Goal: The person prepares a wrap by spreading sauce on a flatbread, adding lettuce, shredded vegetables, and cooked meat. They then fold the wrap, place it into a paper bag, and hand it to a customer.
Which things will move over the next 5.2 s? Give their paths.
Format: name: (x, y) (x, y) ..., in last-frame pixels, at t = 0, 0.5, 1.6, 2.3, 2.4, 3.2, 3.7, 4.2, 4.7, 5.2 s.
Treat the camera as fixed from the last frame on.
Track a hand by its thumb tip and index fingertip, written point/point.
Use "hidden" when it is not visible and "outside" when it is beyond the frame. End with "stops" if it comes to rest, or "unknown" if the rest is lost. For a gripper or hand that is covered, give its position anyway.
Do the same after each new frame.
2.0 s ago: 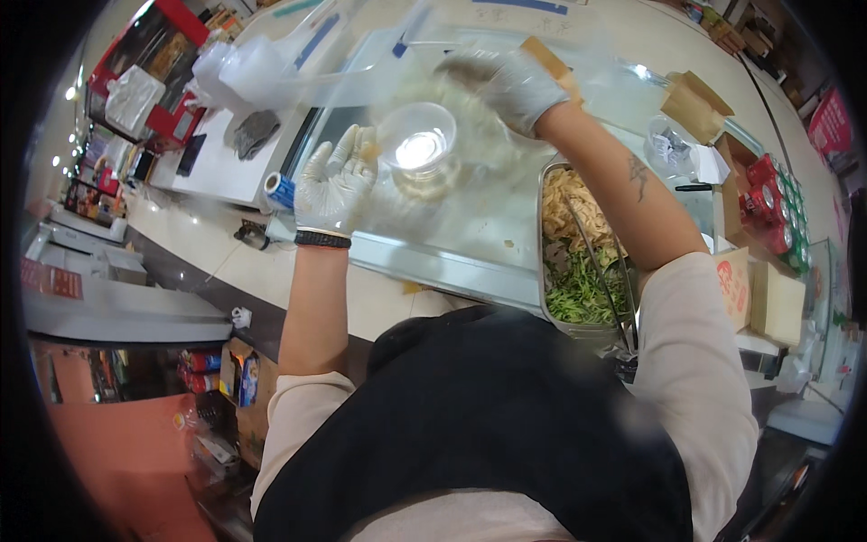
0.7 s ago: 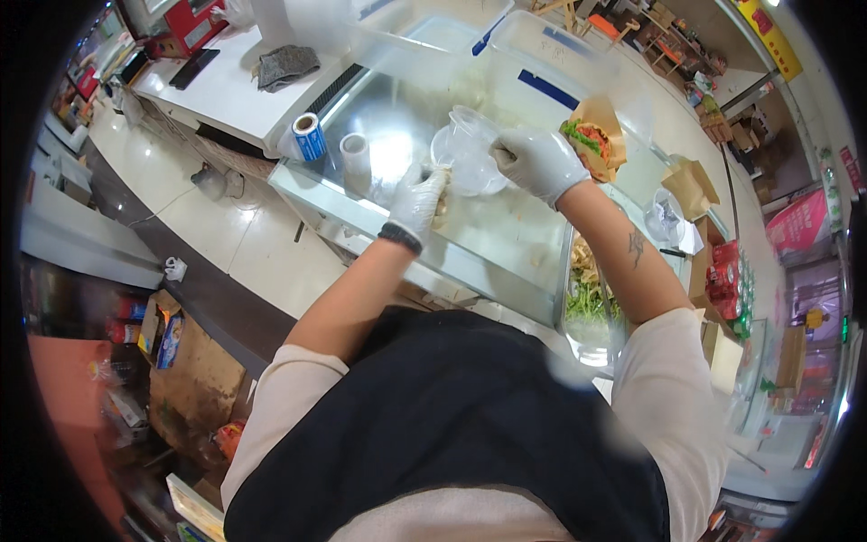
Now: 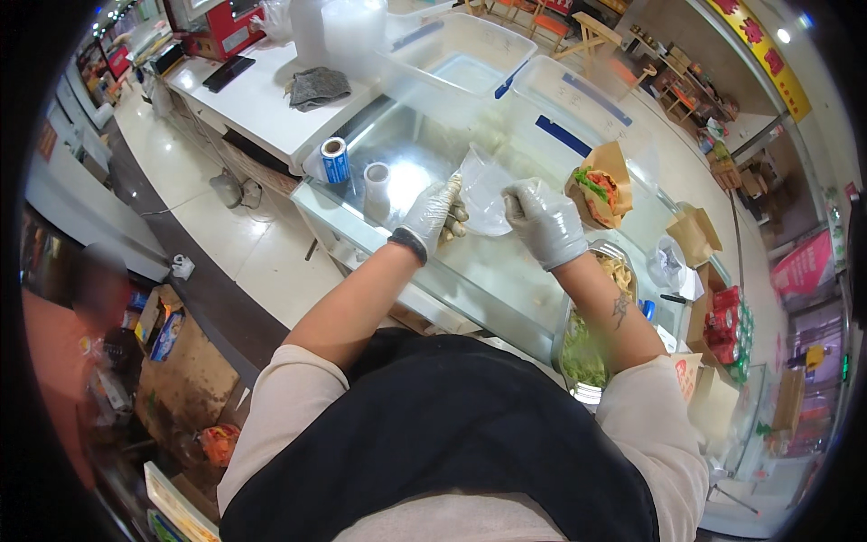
clear plastic bowl: hidden (518, 136) (391, 124) stops
clear plastic bowl: (485, 187) (517, 141) (449, 146) stops
clear plastic bowl: (484, 205) (484, 205) (469, 200) (485, 206) (486, 208) (496, 209) (525, 186) (482, 235) (438, 201) (438, 201)
left hand: (457, 172)/(460, 200) (469, 185)/(455, 199) (379, 98)/(366, 111) (460, 234)/(459, 246) (466, 235)/(464, 247) (469, 237)/(468, 243) (491, 215)/(499, 213) (416, 191)/(426, 182) (447, 248)/(463, 244) (513, 232)/(521, 223)
right hand: (514, 193)/(513, 190) (561, 148)/(558, 143) (480, 177)/(487, 168) (479, 251)/(478, 243) (481, 253)/(476, 245) (494, 239)/(496, 237) (559, 210)/(562, 207) (508, 274)/(503, 264) (519, 201)/(516, 197) (525, 212)/(525, 210)

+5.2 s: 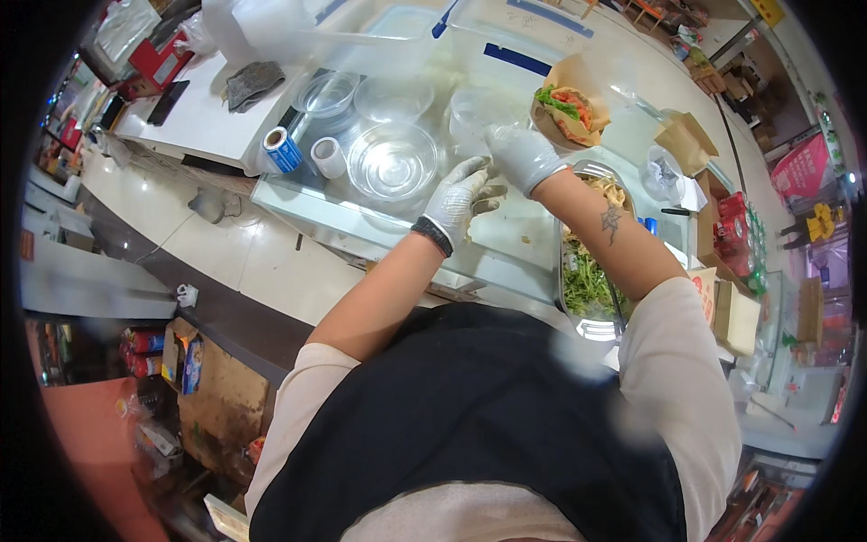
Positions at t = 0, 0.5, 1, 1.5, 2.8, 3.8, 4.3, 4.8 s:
clear plastic bowl: (478, 122) (471, 112) (470, 103) stops
clear plastic bowl: (480, 119) (473, 110) (502, 160) (470, 168) stops
filled wrap in paper bag: (572, 104) (572, 104) (572, 104) (572, 102) (559, 108) (569, 95) (487, 36) (306, 80)
left hand: (483, 173)/(491, 161) (488, 159)/(486, 141) (455, 204)/(463, 185) (416, 230)/(430, 208) (532, 100)/(533, 86) (551, 169)/(564, 131) (496, 202)/(504, 157) (331, 299)/(317, 268)
right hand: (492, 148)/(492, 146) (511, 123)/(511, 120) (542, 194)/(541, 191) (583, 129)/(597, 111) (573, 103)/(573, 95) (590, 86)/(593, 78) (506, 8)/(506, 6) (321, 78)/(317, 71)

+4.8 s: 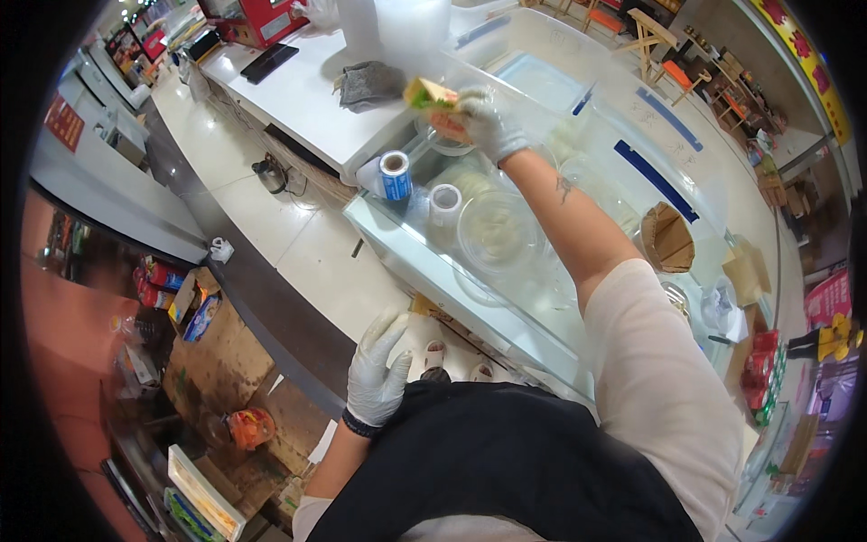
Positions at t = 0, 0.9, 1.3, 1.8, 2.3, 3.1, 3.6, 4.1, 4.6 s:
filled wrap in paper bag: (440, 108) (458, 110) stops
brown paper bag with red print: (712, 421) (712, 421) (712, 421) (712, 421) (710, 430) (715, 392) (728, 410) (747, 381) (750, 321)
left hand: (411, 352)/(407, 319) (463, 314)/(476, 291) (563, 324)/(577, 317) (704, 409)/(718, 405) (712, 426)/(713, 420) (715, 408)/(722, 399) (726, 408)/(733, 403) (726, 406)/(737, 408) (745, 337)/(755, 334)
right hand: (457, 113)/(457, 106) (617, 202)/(611, 176) (741, 425)/(751, 417) (710, 464)/(712, 456) (719, 465)/(715, 454) (722, 455)/(722, 442) (722, 429)/(725, 414) (730, 407)/(736, 388) (743, 338)/(744, 328)

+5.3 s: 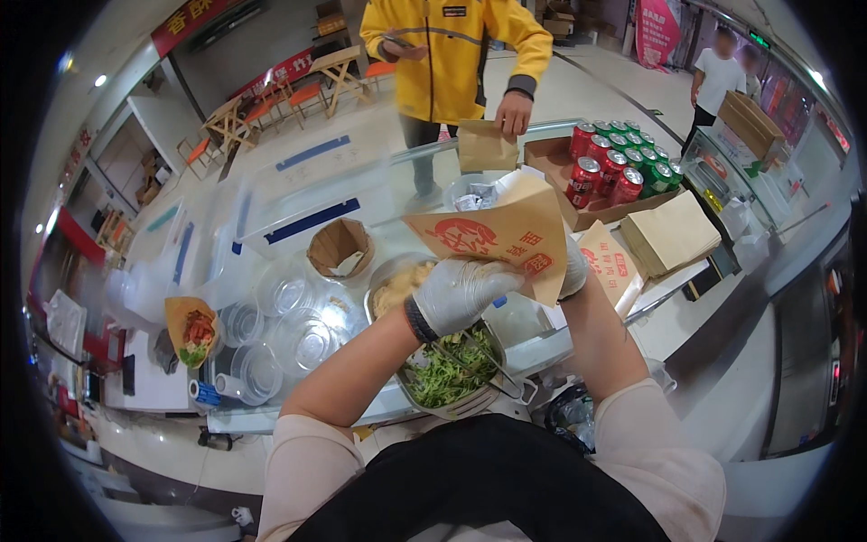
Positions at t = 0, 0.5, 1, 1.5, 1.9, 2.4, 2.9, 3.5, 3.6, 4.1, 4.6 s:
brown paper bag with red print: (497, 240) (441, 257) (404, 315) (402, 292) (410, 321) (395, 247) (346, 210) (344, 183) (344, 189) (351, 217) (344, 216)
left hand: (496, 291)/(519, 283) (430, 328)/(430, 311) (307, 293)/(335, 265) (313, 294)/(342, 270) (313, 294)/(353, 268) (336, 266)/(368, 246) (299, 359)/(330, 336) (278, 406)/(305, 381) (284, 398)/(313, 374) (281, 394)/(309, 367) (281, 411)/(305, 391)
right hand: (528, 227)/(495, 213) (463, 278)/(443, 262) (406, 356)/(387, 322) (384, 347)/(370, 316) (383, 339)/(374, 309) (371, 277)/(372, 253) (350, 256)/(361, 250) (332, 234)/(344, 229) (334, 237)/(344, 233) (354, 257)/(358, 253) (348, 255)/(351, 253)

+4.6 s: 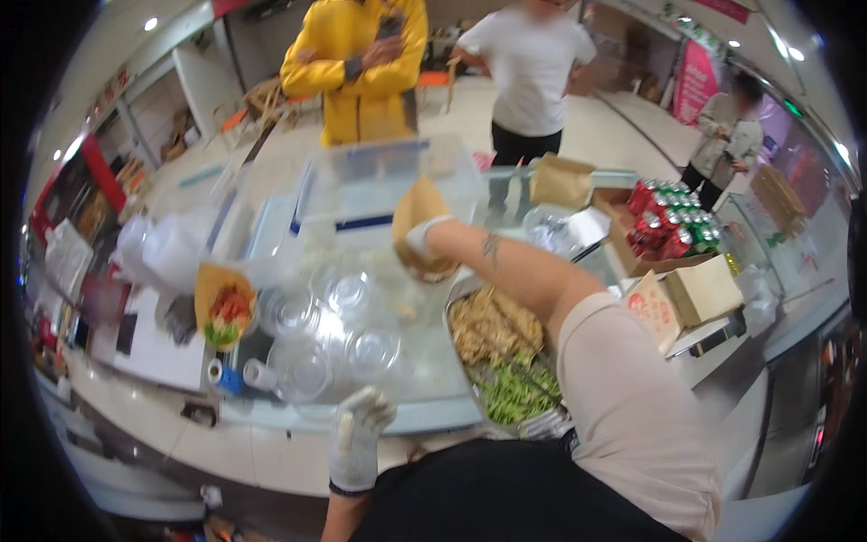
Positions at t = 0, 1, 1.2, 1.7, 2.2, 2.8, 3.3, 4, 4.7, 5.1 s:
brown paper bag with red print: (423, 220) (419, 240) stops
brown paper bag with red print: (653, 310) (653, 310) (653, 310) (652, 315) (644, 299) (678, 305) (589, 329) (498, 252) (437, 212) (436, 216)
left hand: (345, 415)/(369, 395) (521, 331)/(532, 313) (619, 313)/(622, 300) (660, 337)/(646, 314) (659, 323)/(650, 312) (663, 341)/(670, 335) (564, 264)/(583, 249) (439, 276)/(488, 245) (378, 353)/(433, 333) (364, 362)/(420, 341)
right hand: (422, 260)/(422, 258) (665, 328)/(658, 319) (675, 353)/(669, 346) (676, 354)/(676, 336) (675, 353)/(675, 336) (692, 316)/(673, 296) (576, 352)/(569, 320) (449, 283)/(444, 252) (420, 219)/(426, 213) (432, 227)/(428, 221)

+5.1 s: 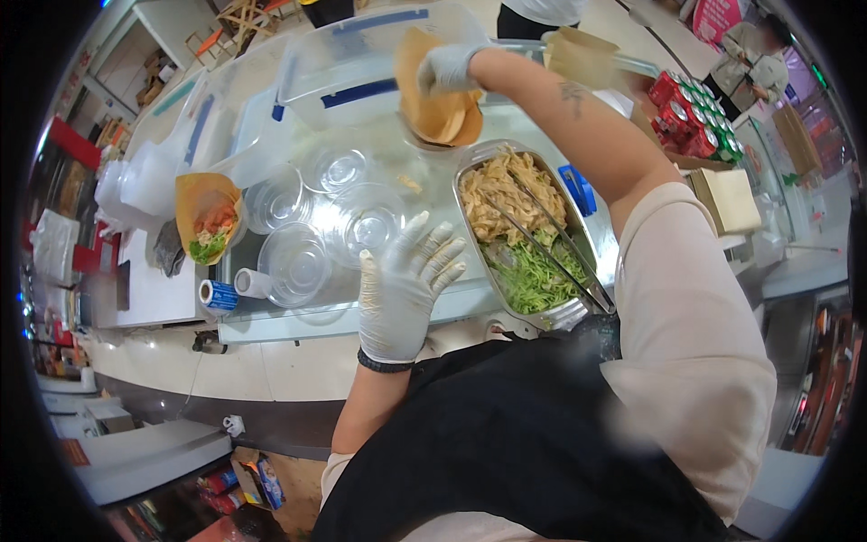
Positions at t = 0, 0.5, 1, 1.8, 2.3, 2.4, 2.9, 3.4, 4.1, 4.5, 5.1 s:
brown paper bag with red print: (433, 81) (413, 82) (413, 82) (413, 82) (413, 82) (413, 82) (413, 82) (413, 82) (413, 82) hidden hidden
brown paper bag with red print: (667, 214) (667, 214) (662, 206) (661, 183) (679, 199) (684, 217) (630, 223) (508, 65) (433, 80) (418, 74) (419, 75)
left hand: (358, 251)/(425, 220) (642, 188)/(639, 174) (686, 239)/(668, 210) (669, 201)/(668, 194) (670, 239)/(680, 232) (672, 250)/(688, 244) (643, 141)/(643, 145) (503, 99)/(531, 89) (330, 336)/(367, 287) (356, 312)/(401, 270) (358, 356)/(402, 303)
right hand: (430, 94)/(424, 89) (710, 210)/(699, 198) (701, 251)/(695, 238) (704, 229)/(695, 212) (700, 226)/(690, 204) (707, 226)/(697, 204) (614, 222)/(617, 187) (484, 113)/(475, 92) (426, 133)/(429, 125) (435, 112)/(425, 108) (401, 92)/(406, 69)

